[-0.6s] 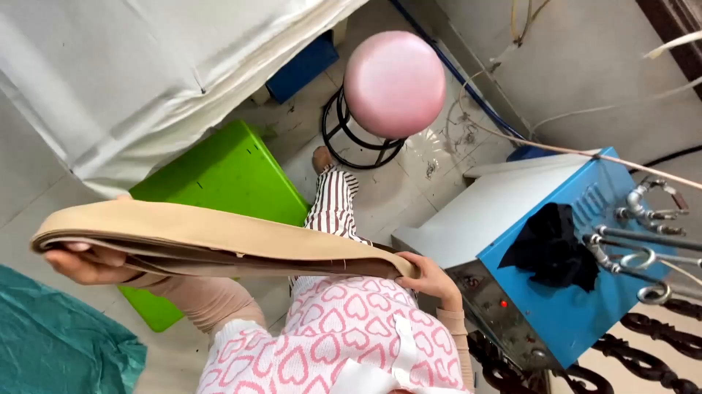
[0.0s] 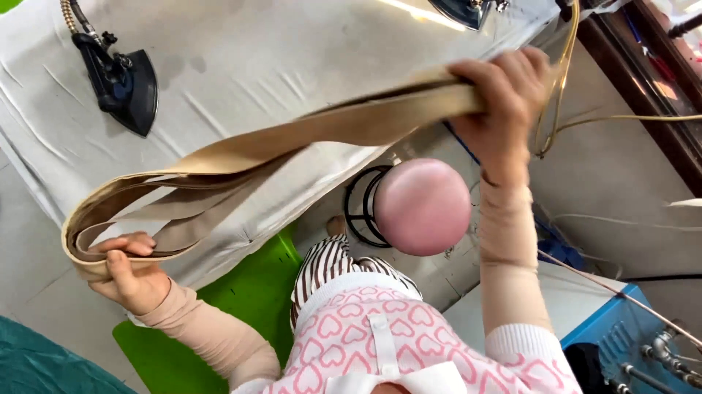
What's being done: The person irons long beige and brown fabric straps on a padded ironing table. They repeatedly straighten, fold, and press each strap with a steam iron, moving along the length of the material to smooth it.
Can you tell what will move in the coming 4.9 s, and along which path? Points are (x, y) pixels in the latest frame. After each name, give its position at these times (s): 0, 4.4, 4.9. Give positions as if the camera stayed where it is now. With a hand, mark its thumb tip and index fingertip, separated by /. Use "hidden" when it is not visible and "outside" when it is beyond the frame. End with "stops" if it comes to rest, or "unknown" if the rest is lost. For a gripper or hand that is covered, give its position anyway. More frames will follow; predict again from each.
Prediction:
right hand: (451, 80)/(448, 73) (389, 77)/(384, 49) (391, 76)/(386, 47)

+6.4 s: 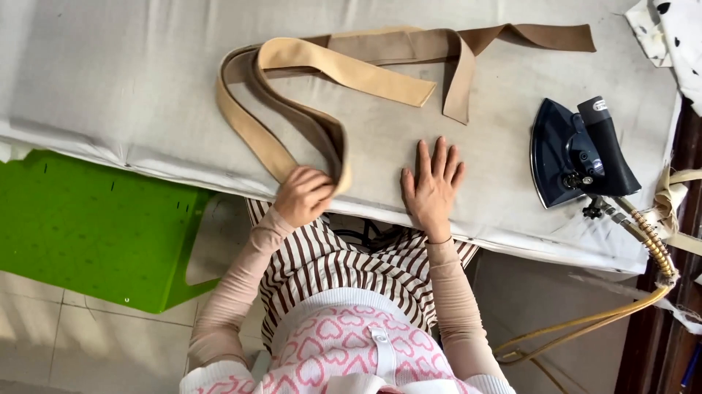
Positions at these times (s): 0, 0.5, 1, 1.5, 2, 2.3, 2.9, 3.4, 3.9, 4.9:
beige fabric strap: (258, 137) (253, 60) (179, 129) (152, 87) (152, 87) (152, 87) (152, 87) (152, 87) (152, 87) (343, 198)
bunch of brown fabric straps: (307, 120) (222, 70) (235, 81) (211, 94) (232, 92) (248, 92) (223, 101) (215, 110) (208, 117) (197, 106)
left hand: (332, 193)/(331, 193) (188, 61)/(147, 33) (346, 93)/(349, 66) (337, 87)/(314, 37) (321, 84)/(332, 83) (329, 93)/(333, 103) (348, 133)/(337, 101) unknown
right hand: (404, 172)/(422, 143) (406, 168)/(422, 141) (404, 169)/(421, 141) (403, 170)/(420, 142) (404, 169)/(421, 142) (405, 169)/(422, 142) (401, 172)/(418, 143) (401, 172)/(418, 144) (400, 171)/(418, 143) (518, 168)/(506, 167)

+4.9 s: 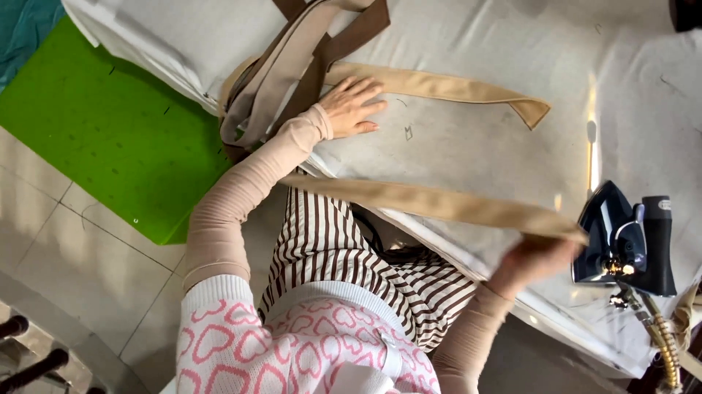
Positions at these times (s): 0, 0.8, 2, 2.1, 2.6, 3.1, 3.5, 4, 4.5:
beige fabric strap: (406, 199) (373, 233) (338, 182) (343, 187) (385, 227) (391, 228) (347, 189) (470, 266) (505, 127)
left hand: (378, 127)/(385, 104) (355, 58)/(382, 59) (460, 262)/(471, 217) (456, 241)/(479, 215) (400, 104)/(400, 100) (347, 169)/(342, 171) (418, 247)/(436, 208) (353, 261)/(347, 252) (453, 127)/(458, 110)
right hand: (577, 233)/(565, 228) (526, 239)/(525, 232) (514, 228)/(513, 218) (510, 232)/(509, 222) (510, 233)/(506, 225) (507, 235)/(505, 225) (480, 233)/(478, 220) (626, 281)/(606, 267) unknown

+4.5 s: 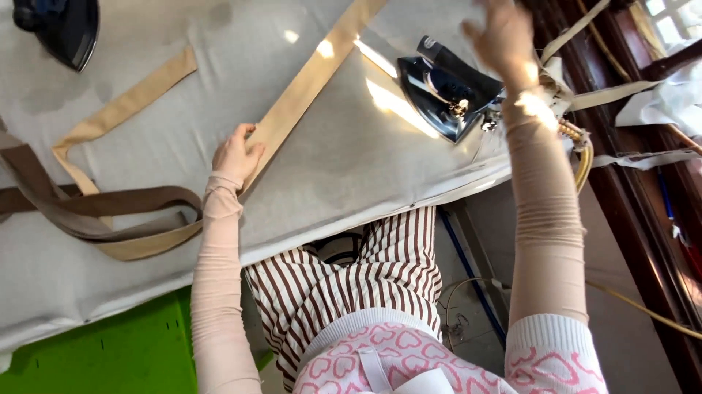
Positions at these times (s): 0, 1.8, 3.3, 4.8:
beige fabric strap: (287, 109) (266, 140) (97, 258) (97, 258)
bunch of brown fabric straps: (77, 208) (77, 208) (119, 228) (64, 262)
dark blue steam iron: (448, 90) hidden (248, 176) (223, 207)
left hand: (262, 146)/(255, 131) (192, 220)/(187, 213) (89, 235)/(85, 238) (104, 270)/(109, 263)

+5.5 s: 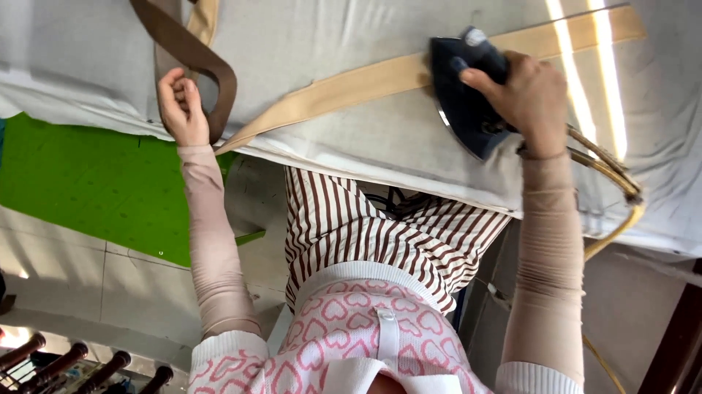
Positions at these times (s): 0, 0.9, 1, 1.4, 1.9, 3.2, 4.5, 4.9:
beige fabric strap: (324, 96) (361, 89) (362, 88) (354, 102) (339, 113) (392, 136) (356, 154) (372, 144)
dark blue steam iron: (472, 93) (663, 128) stops
left hand: (190, 85)/(184, 74) (312, 114)/(300, 98) (313, 114)/(302, 105) (312, 116)/(312, 121) (309, 116)/(313, 122) (292, 149)/(284, 140) unknown

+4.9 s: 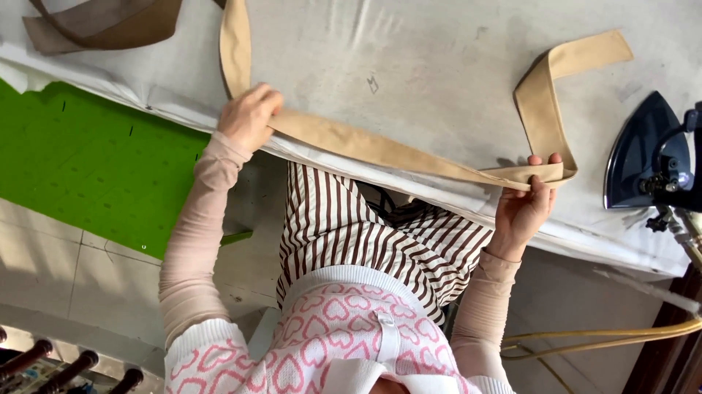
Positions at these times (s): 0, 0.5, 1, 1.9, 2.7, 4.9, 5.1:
beige fabric strap: (378, 150) (378, 178) (450, 52) (438, 73) (439, 77) (397, 87) (385, 93)
dark blue steam iron: (655, 155) (655, 155) (655, 155) (646, 162) (598, 55) hidden (566, 53)
left hand: (271, 121)/(272, 115) (204, 95)/(192, 81) (422, 111)/(409, 82) (357, 83)/(358, 75) (354, 72)/(350, 62) (227, 44)/(224, 29) (282, 19)/outside
right hand: (537, 174)/(555, 158) (575, 193)/(598, 164) outside (700, 117)/outside outside unknown

